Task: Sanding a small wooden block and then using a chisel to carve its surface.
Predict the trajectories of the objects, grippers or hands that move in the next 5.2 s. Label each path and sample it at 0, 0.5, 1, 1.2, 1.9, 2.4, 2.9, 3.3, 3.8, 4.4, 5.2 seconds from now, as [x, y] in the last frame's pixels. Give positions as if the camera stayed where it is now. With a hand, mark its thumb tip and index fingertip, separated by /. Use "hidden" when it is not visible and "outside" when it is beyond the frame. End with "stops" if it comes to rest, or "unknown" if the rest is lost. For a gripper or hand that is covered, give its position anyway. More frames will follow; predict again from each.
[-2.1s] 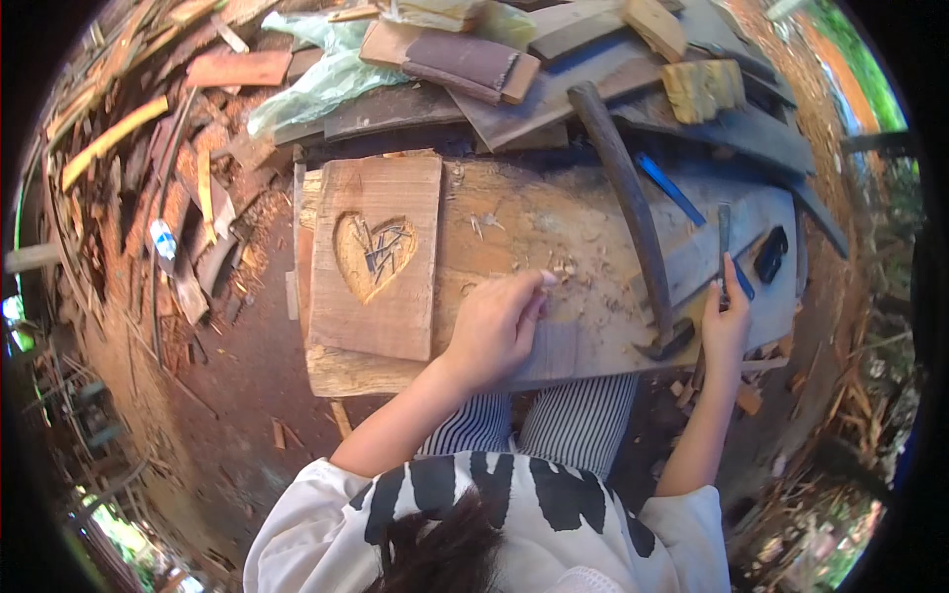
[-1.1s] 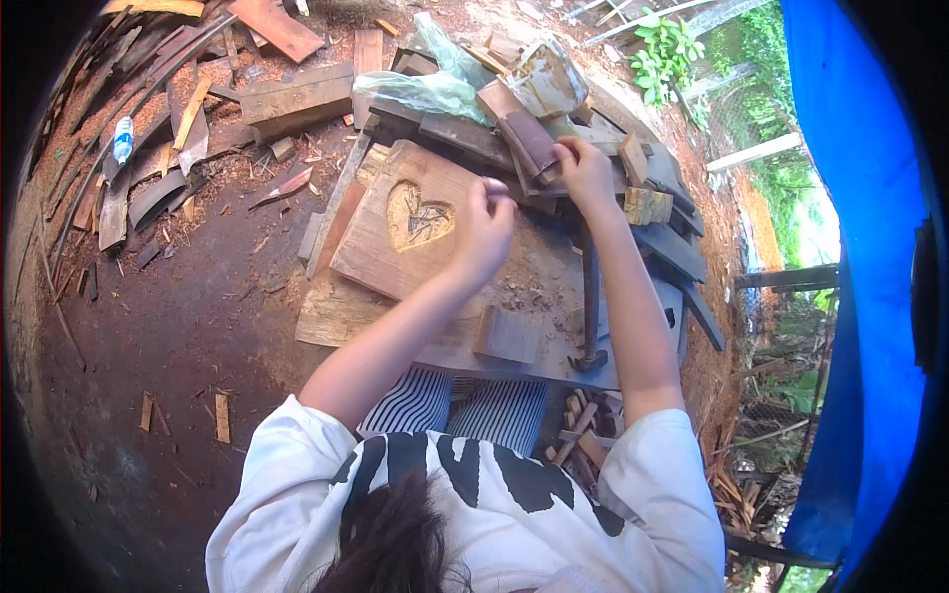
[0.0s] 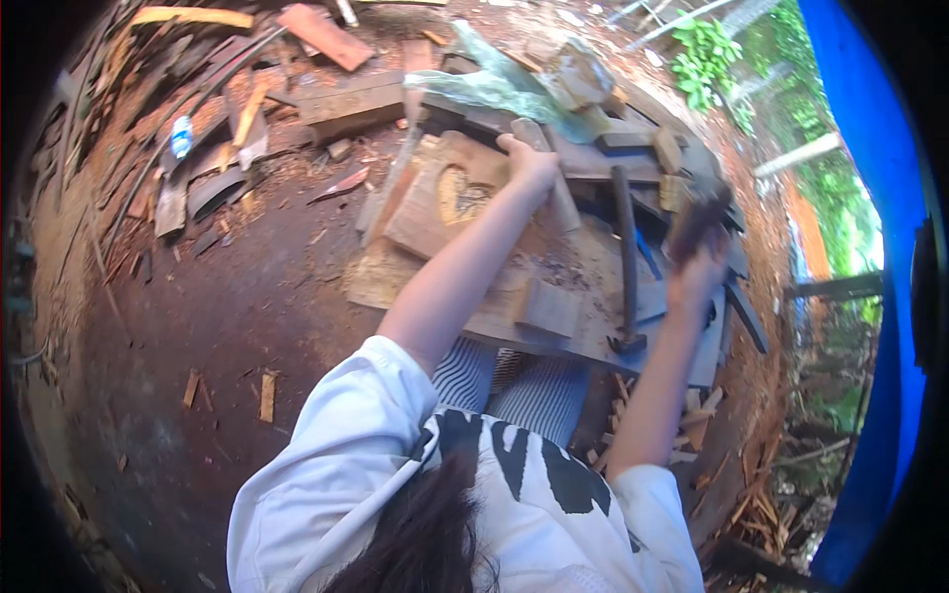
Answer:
folded sheet of sandpaper: [697, 222] [626, 366] [566, 372] [586, 346] [559, 295] [544, 325] [553, 290] [528, 305] [530, 308] [534, 312] [574, 294]
left hand: [554, 154]/[513, 136] [587, 263]/[563, 199] [554, 354]/[533, 298] [536, 342]/[533, 262] [538, 347]/[513, 288] [539, 336]/[516, 291] [540, 341]/[512, 287] [533, 328]/[511, 288] [546, 332]/[520, 292] [537, 327]/[525, 291] [520, 340]/[518, 290]
right hand: [709, 226]/[710, 214] [642, 366]/[641, 355] [559, 385]/[590, 360] [589, 351]/[599, 335] [543, 328]/[562, 299] [536, 353]/[548, 319] [546, 325]/[552, 292] [533, 334]/[533, 309] [548, 309]/[555, 282] [534, 350]/[539, 310] [553, 347]/[552, 308]

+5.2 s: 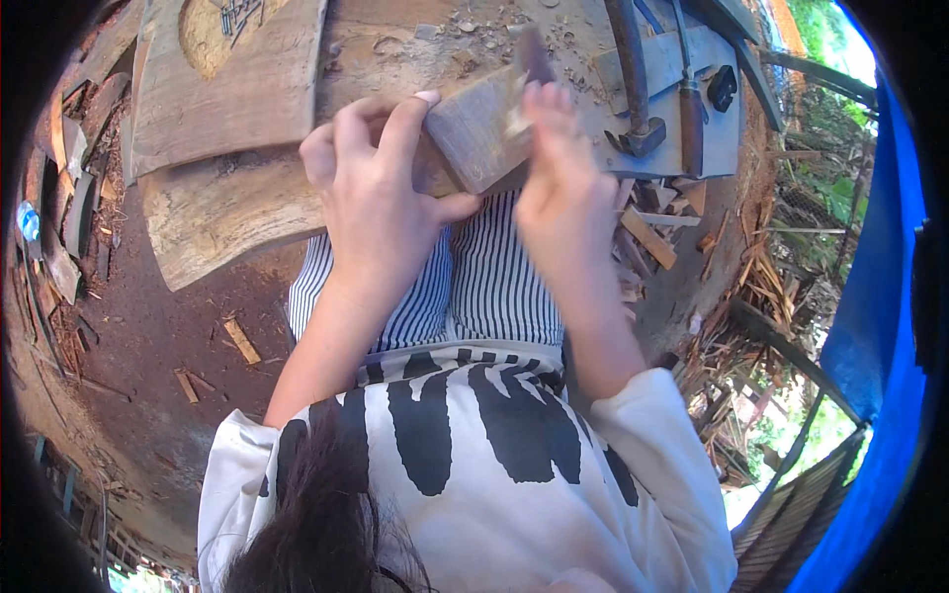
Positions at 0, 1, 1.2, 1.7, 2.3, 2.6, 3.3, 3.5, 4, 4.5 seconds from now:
small square wooden block: [486, 127] [477, 112] [468, 113] [474, 108] [504, 122] [504, 122] [508, 101] [463, 113] [466, 135] [449, 124]
folded sheet of sandpaper: [531, 77] [453, 104] [440, 128] [487, 141] [490, 285] [593, 187] [478, 119] [489, 68] [498, 83] [480, 85]
left hand: [455, 185]/[414, 105] [446, 191]/[380, 115] [451, 184]/[377, 112] [467, 217]/[366, 108] [493, 292]/[394, 143] [473, 214]/[361, 95] [445, 161]/[309, 82] [444, 163]/[351, 77] [468, 172]/[364, 90] [475, 177]/[375, 84]
right hand: [519, 181]/[494, 115] [501, 152]/[469, 96] [483, 185]/[451, 134] [532, 177]/[502, 150] [516, 351]/[486, 288] [557, 228]/[601, 177] [441, 204]/[458, 122] [435, 146]/[454, 68] [474, 145]/[485, 81] [449, 156]/[454, 99]

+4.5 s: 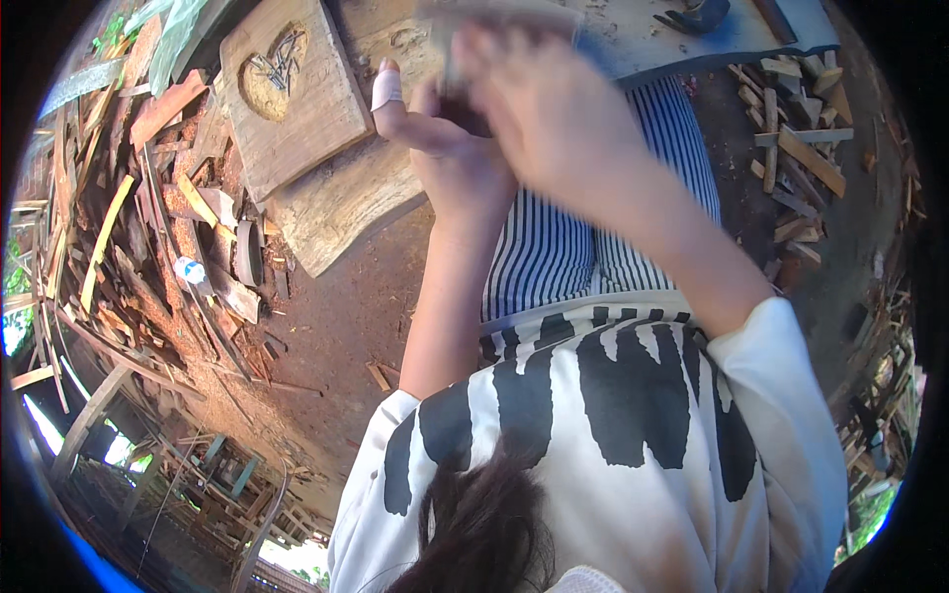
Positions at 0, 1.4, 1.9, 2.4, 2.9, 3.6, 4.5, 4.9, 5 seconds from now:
small square wooden block: [482, 74] [477, 84] [474, 41] [499, 46] outside [537, 9] outside outside outside
folded sheet of sandpaper: [489, 30] [477, 5] [476, 54] outside outside [518, 7] outside outside outside
left hand: [551, 114]/[392, 73] [474, 101]/[361, 92] [435, 109]/[342, 116] [524, 78]/[400, 18] [517, 60]/[414, 16] [514, 77]/[398, 25] [543, 55]/[611, 50] outside/[520, 10] outside
right hand: [498, 101]/[479, 52] [479, 73]/[485, 24] [481, 123]/[467, 61] [500, 50]/[494, 2] [484, 57]/[467, 24] [511, 88]/[486, 67] [673, 50]/outside outside outside

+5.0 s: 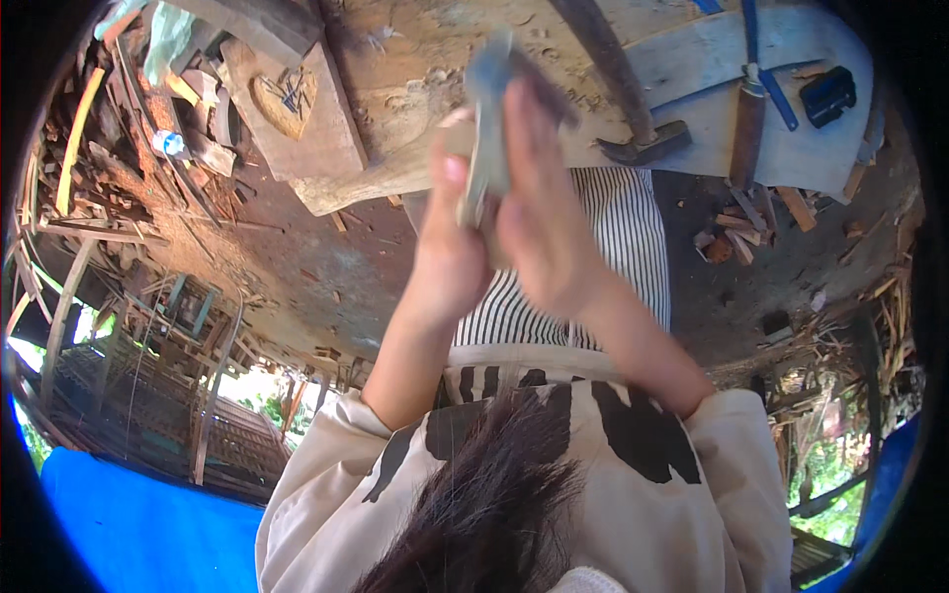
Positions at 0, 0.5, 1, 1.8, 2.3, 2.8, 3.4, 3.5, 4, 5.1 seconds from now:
small square wooden block: [463, 148] [479, 117] [502, 124] [558, 150] [508, 71] [514, 104] [480, 81] [497, 97] [565, 172] [489, 120]
folded sheet of sandpaper: [494, 111] [511, 168] [503, 178] [590, 60] [511, 132] [560, 110] [513, 78] [488, 88] [600, 104] [537, 9]
left hand: [438, 149]/[479, 117] [437, 101]/[472, 75] [451, 113]/[490, 84] [500, 59]/[545, 55] [499, 102]/[514, 66] [477, 51]/[531, 48] [466, 51]/[511, 36] [477, 78]/[505, 48] [558, 105]/[535, 78] [443, 43]/[496, 58]
right hand: [495, 216]/[524, 98] [531, 258]/[522, 153] [512, 271]/[506, 162] [544, 340]/[597, 37] [536, 363]/[549, 85] [609, 353]/[587, 73] [569, 348]/[551, 45] [530, 363]/[541, 42] [700, 151]/[567, 91] [539, 88]/[532, 24]

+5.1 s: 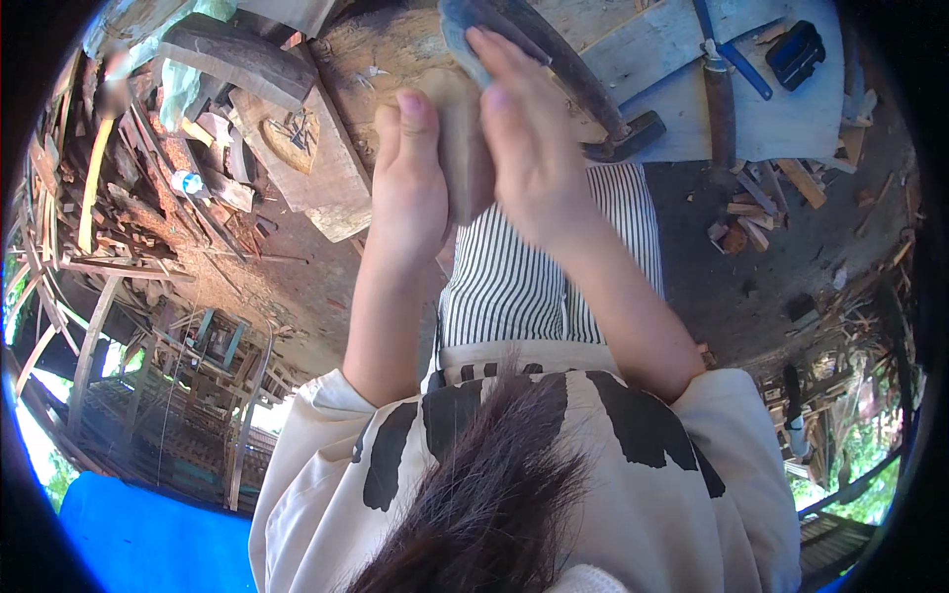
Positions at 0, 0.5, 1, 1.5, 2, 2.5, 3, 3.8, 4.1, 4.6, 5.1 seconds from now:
small square wooden block: [460, 141] [450, 128] [464, 145] [475, 185] [498, 232] [426, 147] [424, 131] [408, 145] [423, 118] [419, 120] hidden
folded sheet of sandpaper: [477, 37] [417, 194] [474, 137] [469, 182] [464, 96] [467, 170] [575, 158] [458, 169] [469, 147] [406, 113] [430, 110]
left hand: [405, 82]/[461, 84] [370, 92]/[433, 95] [410, 111]/[461, 109] [443, 158]/[483, 150] [409, 173]/[492, 140] [364, 115]/[432, 92] [342, 116]/[426, 61] [372, 156]/[353, 140] [383, 138]/[355, 124] [414, 122]/[368, 111] [406, 123]/[365, 105]
right hand: [489, 107]/[479, 50] [405, 366]/[417, 193] [463, 307]/[481, 110] [502, 353]/[486, 170] [493, 265]/[477, 64] [454, 294]/[474, 150] [557, 215]/[559, 163] [454, 226]/[453, 165] [466, 203]/[463, 139] [422, 191]/[424, 96] [432, 186]/[423, 82]

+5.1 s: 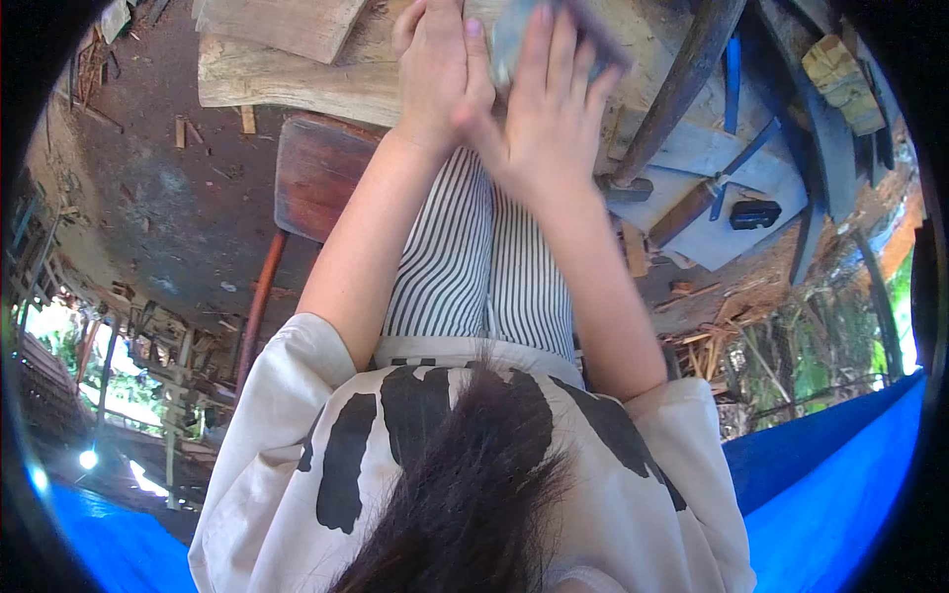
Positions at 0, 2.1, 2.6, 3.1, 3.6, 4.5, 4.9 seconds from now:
folded sheet of sandpaper: [537, 37] [492, 58] [490, 90] [497, 29] [517, 56] outside outside
left hand: [481, 20]/outside [495, 80]/outside [486, 56]/outside [483, 43]/outside [492, 51]/outside [474, 24]/outside [500, 35]/outside
right hand: [448, 107]/[551, 9] [493, 75]/[506, 19] [469, 129]/[488, 68] [459, 77]/[467, 23] [495, 98]/[516, 39] [435, 45]/outside outside

